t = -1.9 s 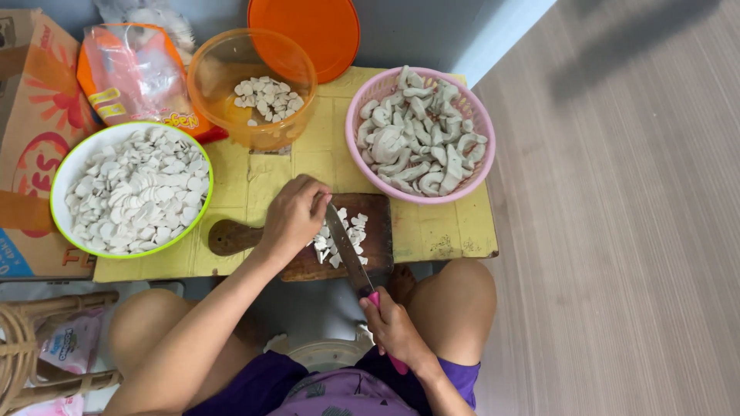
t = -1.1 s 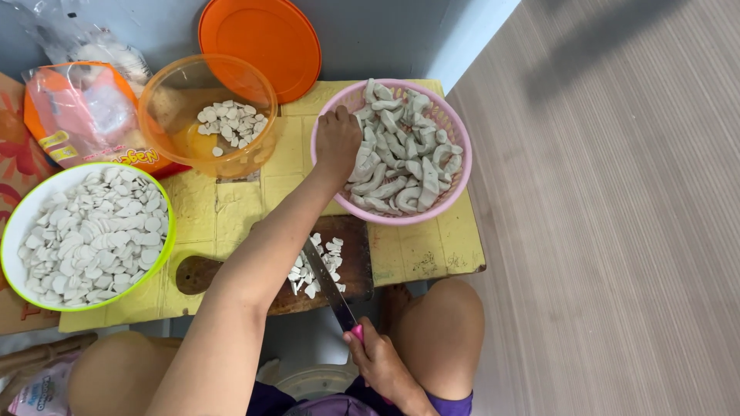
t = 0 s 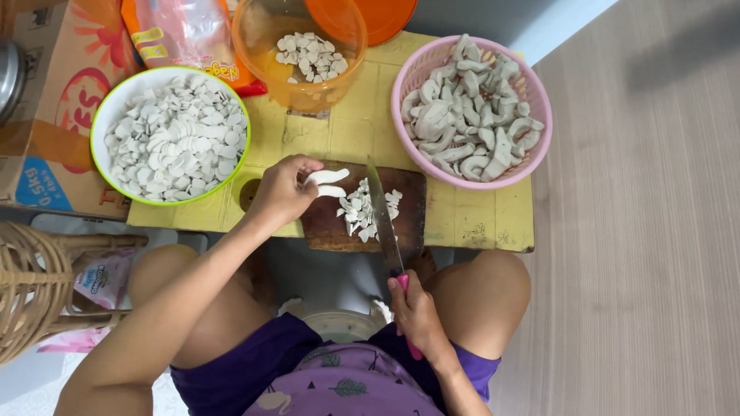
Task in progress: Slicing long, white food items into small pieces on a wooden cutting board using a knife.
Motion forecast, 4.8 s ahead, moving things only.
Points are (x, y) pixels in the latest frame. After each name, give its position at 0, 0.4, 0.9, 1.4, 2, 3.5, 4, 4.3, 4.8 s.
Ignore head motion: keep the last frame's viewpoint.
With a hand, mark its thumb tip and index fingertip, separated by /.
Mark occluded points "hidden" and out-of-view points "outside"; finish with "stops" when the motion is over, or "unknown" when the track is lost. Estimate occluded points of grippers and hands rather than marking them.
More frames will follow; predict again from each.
knife with pink handle: (393, 259) (360, 270) (360, 260) (372, 249) (366, 254) (368, 245) (362, 248) (362, 244) (364, 238)
pair of long white food strips: (326, 183) (315, 212) (322, 214) (336, 221) stops
left hand: (313, 181)/(321, 168) (305, 216)/(312, 199) (324, 228)/(320, 199) (340, 235)/(334, 205) (343, 236)/(339, 214) (344, 232)/(339, 217) (343, 232)/(337, 218) (342, 232)/(336, 217) (342, 239)/(338, 214)
right hand: (391, 281)/(397, 295) (358, 288)/(367, 302) (361, 282)/(370, 295) (374, 276)/(381, 281) (369, 281)/(378, 287) (367, 270)/(376, 277) (363, 273)/(373, 282) (358, 269)/(370, 276) (360, 257)/(369, 255)

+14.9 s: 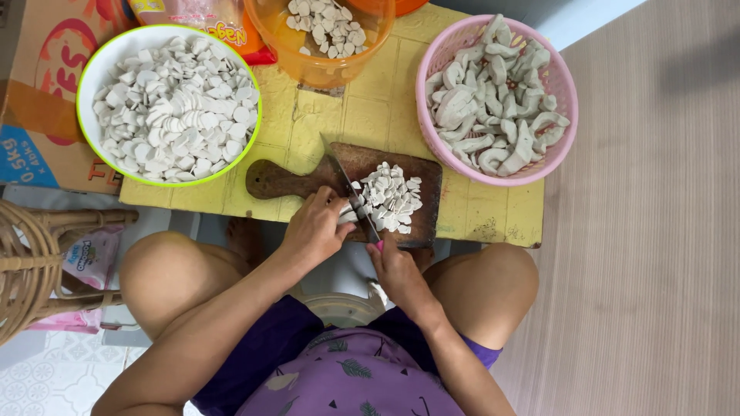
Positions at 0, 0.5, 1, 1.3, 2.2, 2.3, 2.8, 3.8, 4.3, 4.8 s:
right hand: (364, 246)/(374, 248) (371, 252)/(380, 256) (367, 256)/(378, 263) (364, 254)/(377, 261) (372, 245)/(381, 249) (373, 247)/(382, 246) (366, 252)/(376, 255) (369, 242)/(378, 248) (363, 254)/(374, 257) (361, 246)/(372, 254)

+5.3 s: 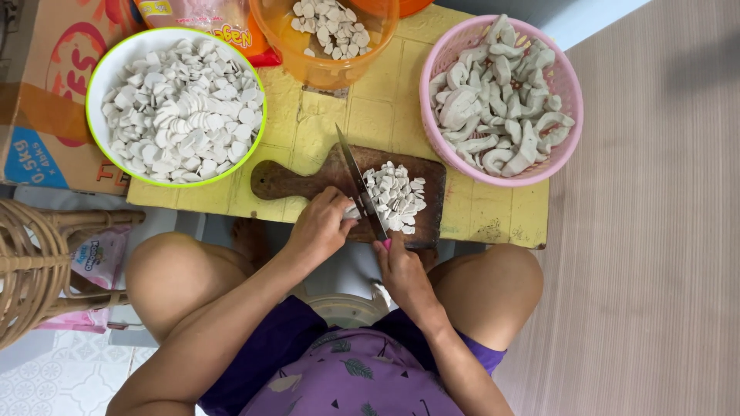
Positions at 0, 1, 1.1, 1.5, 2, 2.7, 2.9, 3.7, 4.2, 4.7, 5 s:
knife with pink handle: (376, 223) (368, 226) (367, 224) (375, 221) (370, 231) (364, 223) (370, 219) (364, 232) (360, 232) (360, 227) (367, 225)
left hand: (353, 224)/(349, 209) (350, 222)/(347, 209) (350, 222)/(347, 208) (352, 222)/(347, 208) (350, 221)/(348, 209) (351, 222)/(346, 209) (347, 222)/(348, 207) (340, 220)/(336, 204) (341, 219)/(336, 207) (340, 219)/(335, 202) (336, 220)/(340, 201)
right hand: (373, 243)/(382, 249) (365, 247)/(376, 252) (363, 246)/(375, 249) (373, 244)/(381, 243) (369, 255)/(379, 256) (361, 243)/(373, 251) (370, 239)/(377, 250) (359, 252)/(369, 255) (356, 253)/(365, 257) (359, 249)/(368, 254) (365, 246)/(375, 255)

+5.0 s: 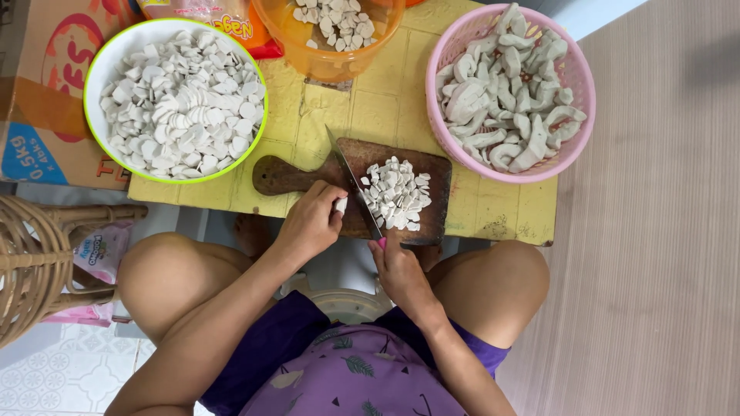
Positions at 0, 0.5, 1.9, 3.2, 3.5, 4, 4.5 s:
knife with pink handle: (370, 222) (367, 232) (360, 233) (368, 239) (366, 236) stops
left hand: (339, 215)/(342, 196) (342, 216)/(340, 199) (340, 211)/(336, 201) (336, 212)/(329, 204) (334, 212)/(333, 201) (338, 212)/(334, 206) (337, 213)/(332, 209)
right hand: (367, 243)/(378, 252) (364, 255)/(374, 262) (361, 258)/(370, 265) (370, 265)/(377, 269) (367, 262)/(375, 266) (364, 262)/(373, 268) (361, 260)/(369, 265)

